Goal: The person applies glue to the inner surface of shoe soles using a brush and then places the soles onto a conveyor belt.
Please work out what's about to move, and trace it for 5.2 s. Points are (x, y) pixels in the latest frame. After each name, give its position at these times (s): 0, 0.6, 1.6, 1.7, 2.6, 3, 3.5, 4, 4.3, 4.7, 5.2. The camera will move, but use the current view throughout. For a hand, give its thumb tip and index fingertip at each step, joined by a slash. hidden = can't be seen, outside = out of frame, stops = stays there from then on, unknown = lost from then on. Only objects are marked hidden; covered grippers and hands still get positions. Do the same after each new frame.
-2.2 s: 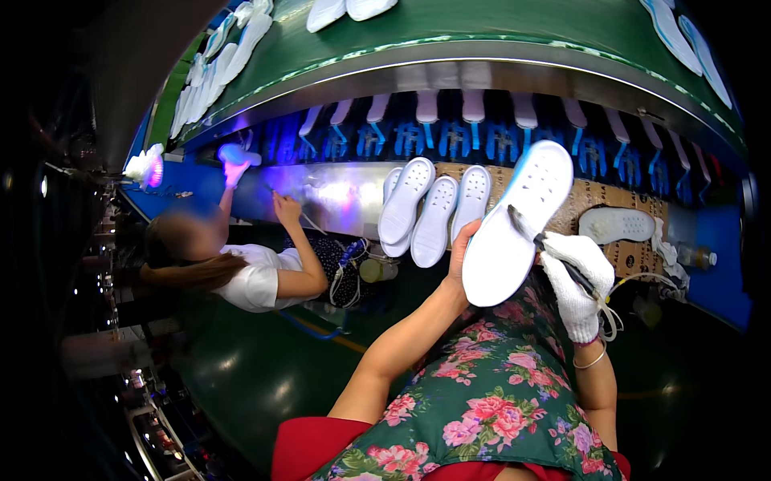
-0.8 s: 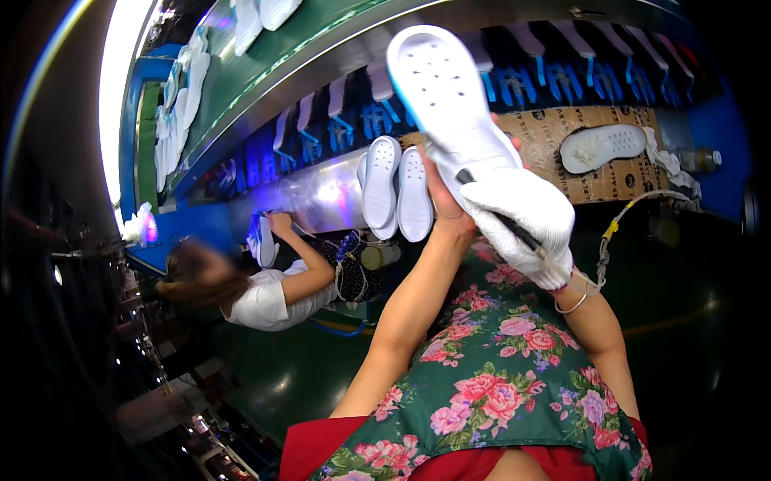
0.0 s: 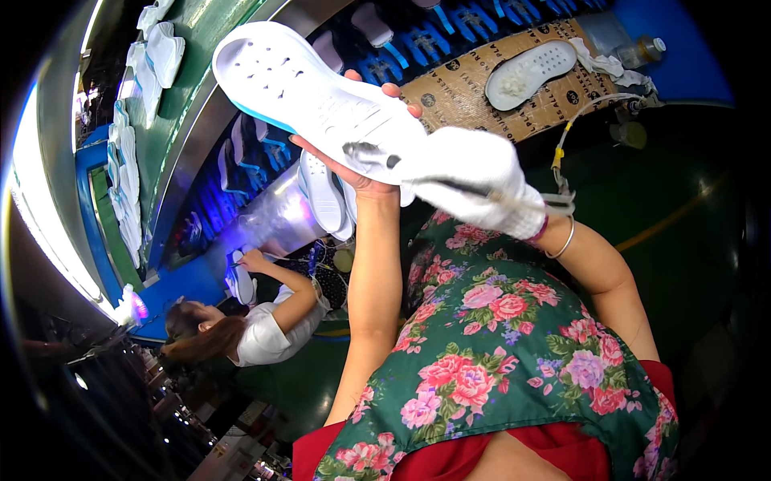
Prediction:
glue brush with feed tube: (416, 172) (419, 135) (433, 218) (434, 193) (446, 156) (474, 162) (529, 142) (566, 127) (609, 60) outside (625, 5)
white shoe sole with blue stripe: (323, 111) (348, 100) (358, 109) (376, 116) (400, 107) (411, 119) (372, 104) (404, 76) (434, 104) (468, 164) (479, 151)
left hand: (287, 141)/(350, 75) (304, 127)/(358, 67) (290, 137)/(393, 84) (293, 127)/(414, 94) (336, 110)/(417, 89) (361, 132)/(421, 108) (315, 155)/(392, 93) (343, 142)/(412, 81) (375, 150)/(432, 106) (437, 188)/(465, 145) (399, 170)/(479, 142)
right hand: (417, 196)/(404, 185) (427, 165)/(414, 142) (434, 233)/(422, 221) (434, 218)/(421, 210) (450, 171)/(440, 156) (465, 152)/(455, 136) (545, 145)/(545, 130) (579, 130)/(579, 117) (630, 78)/(622, 56) (445, 13)/outside (606, 10)/outside

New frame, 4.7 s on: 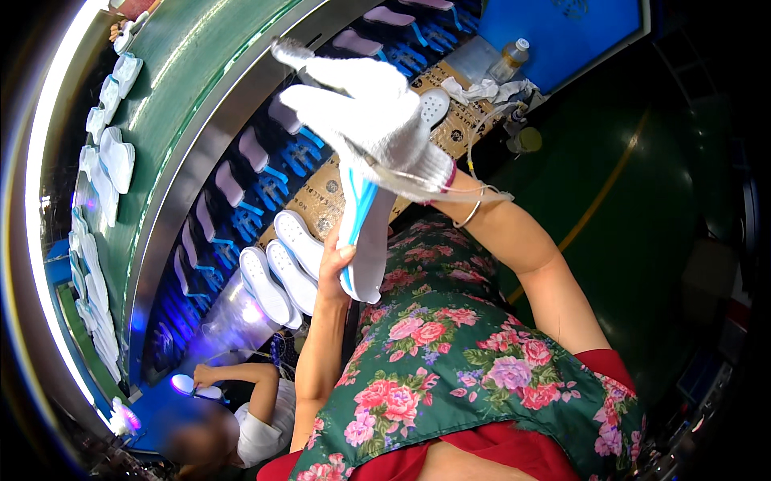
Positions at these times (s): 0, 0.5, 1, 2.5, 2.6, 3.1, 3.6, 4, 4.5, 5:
glue brush with feed tube: (331, 82) (443, 39) (490, 172) (446, 202) (442, 203) (407, 195) (370, 173) (305, 266) (337, 250) (311, 249)
white shoe sole with blue stripe: (365, 222) (366, 209) (315, 189) outside stops
white shoe sole with blue stripe: (102, 186) (102, 186) (102, 186) (102, 186) (102, 186) (104, 186) (243, 322) (341, 301) (311, 266) (334, 255)
left hand: (350, 249)/(370, 208) (316, 243)/(378, 202) (253, 246)/(326, 170) (209, 0)/outside (206, 4)/outside (133, 196)/(129, 193) (173, 344)/(163, 326) (293, 298)/(332, 264) (272, 278)/(291, 236) (292, 274)/(327, 227)
right hand: (311, 115)/(297, 95) (428, 54)/(424, 29) (481, 170)/(485, 159) (443, 208)/(444, 198) (439, 206)/(439, 197) (406, 197)/(402, 187) (387, 170)/(368, 156) (321, 265)/(306, 254) (342, 264)/(331, 246) (322, 270)/(299, 261)

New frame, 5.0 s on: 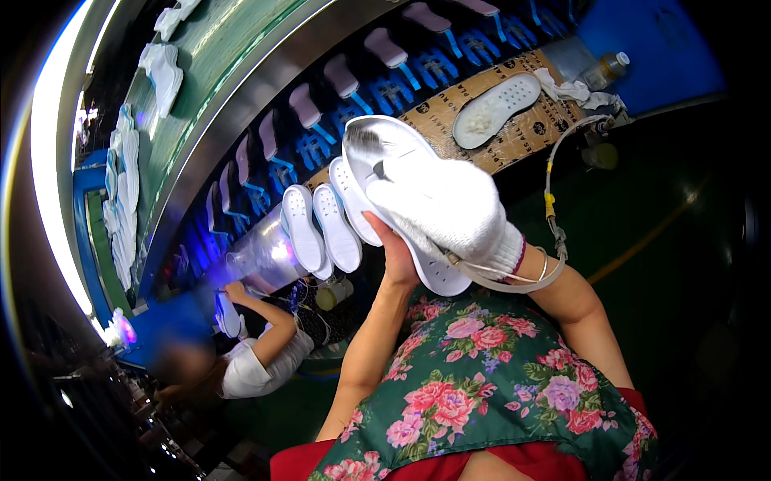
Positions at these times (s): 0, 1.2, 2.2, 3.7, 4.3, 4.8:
glue brush with feed tube: (398, 186) (377, 230) (376, 247) (414, 196) (366, 179) (356, 193)
white shoe sole with blue stripe: (404, 204) (314, 182) (378, 171) (373, 198) (366, 189) (362, 176)
left hand: (355, 212)/(403, 174) (279, 207)/(361, 182) (340, 135)/(395, 137) (351, 187)/(386, 164) (346, 212)/(392, 168) (352, 202)/(396, 159)
right hand: (401, 213)/(383, 195) (387, 257)/(371, 250) (394, 271)/(381, 265) (419, 205)/(411, 193) (381, 217)/(362, 184) (374, 214)/(360, 180)

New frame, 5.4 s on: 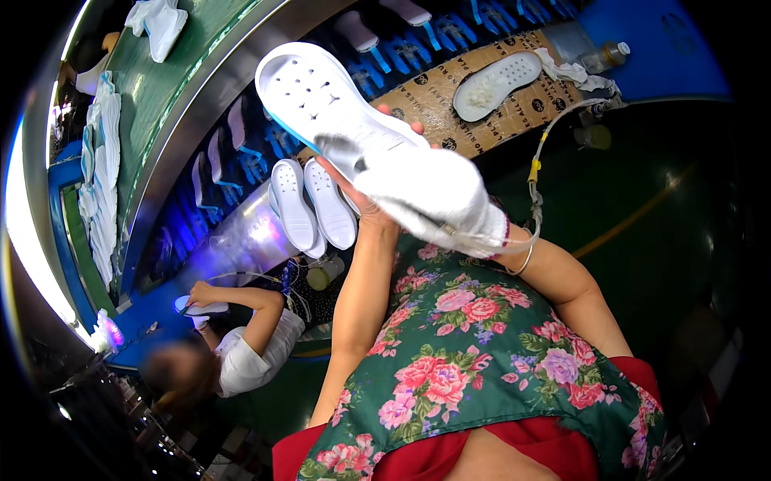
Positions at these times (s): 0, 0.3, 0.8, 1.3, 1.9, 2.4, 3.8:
glue brush with feed tube: (379, 180) (389, 192) (405, 187) (402, 230) (418, 185) (443, 186) (497, 169)
white shoe sole with blue stripe: (346, 126) (336, 124) (337, 105) (354, 120) (374, 109) (390, 123) outside
left hand: (307, 164)/(375, 107) (294, 161)/(370, 102) (286, 150)/(383, 97) (279, 136)/(389, 98) (299, 126)/(378, 93) (326, 146)/(394, 119) outside
right hand: (394, 194)/(378, 172) (400, 206)/(381, 189) (408, 210)/(394, 195) (410, 247)/(396, 240) (421, 201)/(412, 184) (453, 195)/(441, 176) (499, 170)/(498, 158)

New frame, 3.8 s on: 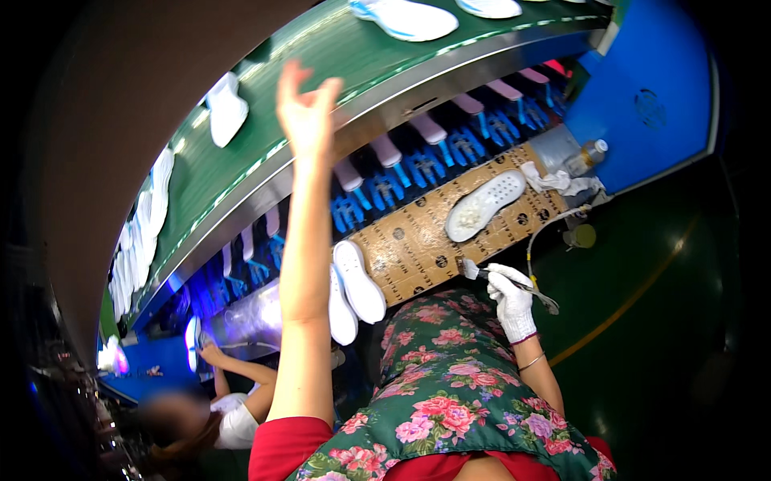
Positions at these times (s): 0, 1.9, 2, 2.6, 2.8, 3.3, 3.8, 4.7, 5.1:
glue brush with feed tube: (490, 275) (373, 296) (375, 287) (366, 318) (366, 338) (373, 330) (387, 323) (392, 334) (415, 271)
white shoe sole with blue stripe: (225, 111) (371, 309) (369, 311) (337, 289) (331, 288) (319, 272) (324, 262) (404, 284) (391, 263)
left hand: (333, 85)/(294, 62) (331, 310)/(375, 274) (329, 311)/(372, 273) (304, 303)/(362, 269) (296, 298)/(371, 285) (291, 284)/(344, 266) (278, 267)/(347, 243) (400, 260)/(406, 264) (351, 236)/(406, 245)
right hand: (492, 276)/(491, 266) (381, 308)/(369, 296) (383, 302)/(372, 288) (377, 333)/(363, 322) (373, 348)/(357, 345) (380, 345)/(369, 339) (388, 339)/(375, 333) (395, 346)/(382, 342) (428, 271)/(419, 258)

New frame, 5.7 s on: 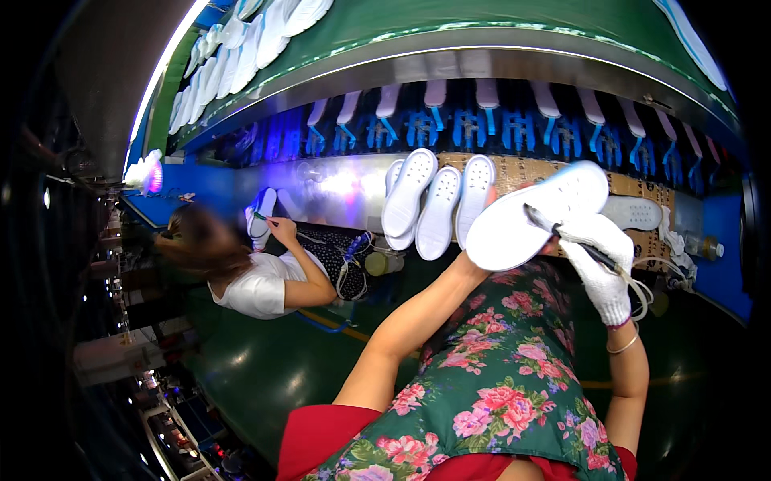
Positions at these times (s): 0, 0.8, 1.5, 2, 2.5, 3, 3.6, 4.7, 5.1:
glue brush with feed tube: (566, 234) (545, 208) (550, 227) (548, 248) (558, 257) (551, 277) (554, 267) (602, 282) (603, 289)
white shoe sole with blue stripe: (537, 216) (528, 192) (527, 171) (540, 168) (546, 161) (583, 197) (586, 192) (635, 7) outside
left hand: (491, 186)/(540, 186) (499, 214)/(537, 202) (488, 184)/(555, 177) (490, 164)/(568, 165) (489, 156)/(569, 166) (506, 156)/(591, 199) (525, 152)/(592, 185) outside/(635, 21) (651, 41)/(663, 33)
right hand: (568, 244)/(567, 234) (535, 239)/(555, 200) (546, 245)/(566, 207) (542, 264)/(546, 246) (551, 272)/(554, 261) (546, 286)/(548, 276) (547, 278)/(553, 262) (603, 283)/(607, 274) (604, 287)/(607, 280)

